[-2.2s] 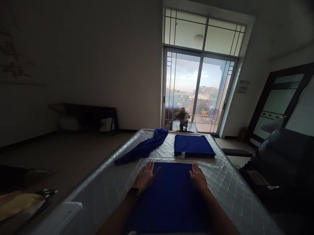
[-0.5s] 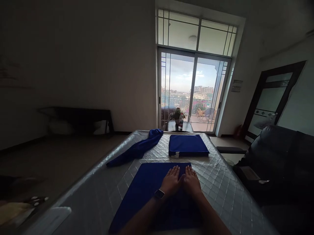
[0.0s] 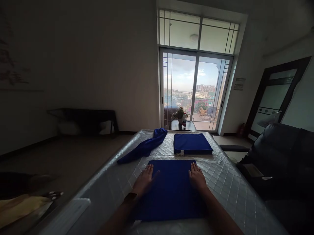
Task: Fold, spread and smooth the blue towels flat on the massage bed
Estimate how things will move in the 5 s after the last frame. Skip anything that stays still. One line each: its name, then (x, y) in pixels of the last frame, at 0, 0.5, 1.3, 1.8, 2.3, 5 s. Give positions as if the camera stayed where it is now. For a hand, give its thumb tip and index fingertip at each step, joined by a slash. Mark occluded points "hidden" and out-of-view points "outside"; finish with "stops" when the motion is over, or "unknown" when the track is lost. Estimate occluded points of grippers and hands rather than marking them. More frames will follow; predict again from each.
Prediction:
left hand: (158, 172)/(152, 166) (178, 175)/(174, 167) (149, 190)/(144, 180) (198, 202)/(197, 186) (146, 212)/(147, 196) unknown
right hand: (190, 172)/(192, 165) (191, 183)/(193, 174) (191, 184)/(194, 175) (193, 204)/(193, 190) (193, 202)/(195, 189) (191, 207)/(192, 193)

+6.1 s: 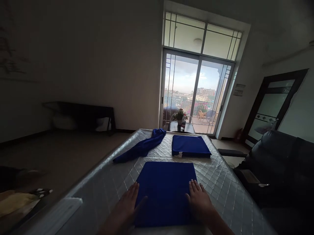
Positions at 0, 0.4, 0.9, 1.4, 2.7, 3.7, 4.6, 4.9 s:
right hand: (186, 193)/(189, 182) (186, 180)/(190, 172) (187, 180)/(190, 172) (187, 180)/(189, 172) (187, 170)/(188, 163) (187, 170)/(188, 163) (187, 175)/(188, 167) (187, 173)/(189, 167)

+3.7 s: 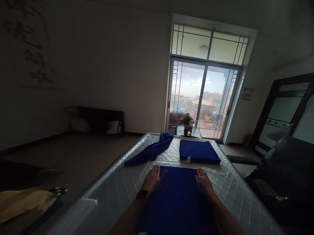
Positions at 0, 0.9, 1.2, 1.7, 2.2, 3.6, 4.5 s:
left hand: (165, 172)/(159, 167) (199, 179)/(193, 173) (169, 175)/(164, 169) (162, 174)/(155, 169) (161, 175)/(156, 169) (177, 172)/(171, 167) (166, 178)/(159, 171)

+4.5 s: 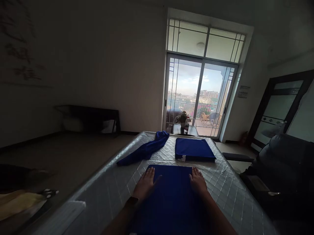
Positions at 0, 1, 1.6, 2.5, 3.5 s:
left hand: (159, 177)/(154, 169) (182, 180)/(178, 170) (161, 180)/(157, 172) (159, 179)/(153, 171) (148, 193)/(144, 182)
right hand: (190, 175)/(193, 168) (191, 183)/(194, 175) (191, 183)/(194, 175) (191, 193)/(193, 182) (192, 192)/(194, 182)

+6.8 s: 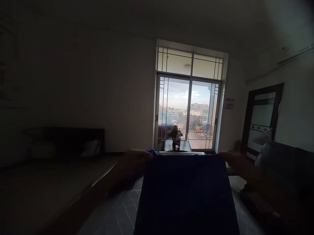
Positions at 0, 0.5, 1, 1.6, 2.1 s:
blue towel: (186, 193) (185, 160) (185, 164) stops
left hand: (156, 148)/(153, 152) (166, 158)/(167, 159) (168, 173)/(169, 175) (174, 177)/(178, 169) (172, 179)/(173, 174)
right hand: (218, 150)/(216, 153) (205, 153)/(203, 154) (206, 171)/(204, 171) (200, 174)/(198, 169) (197, 176)/(196, 170)

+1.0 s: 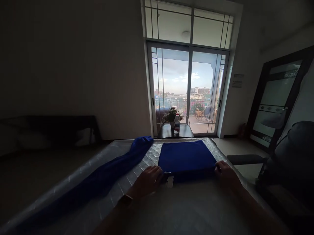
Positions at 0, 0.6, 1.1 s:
left hand: (161, 173)/(163, 175) (171, 178)/(176, 166) (167, 182)/(169, 173)
right hand: (217, 166)/(214, 166) (208, 170)/(205, 163) (204, 174)/(202, 164)

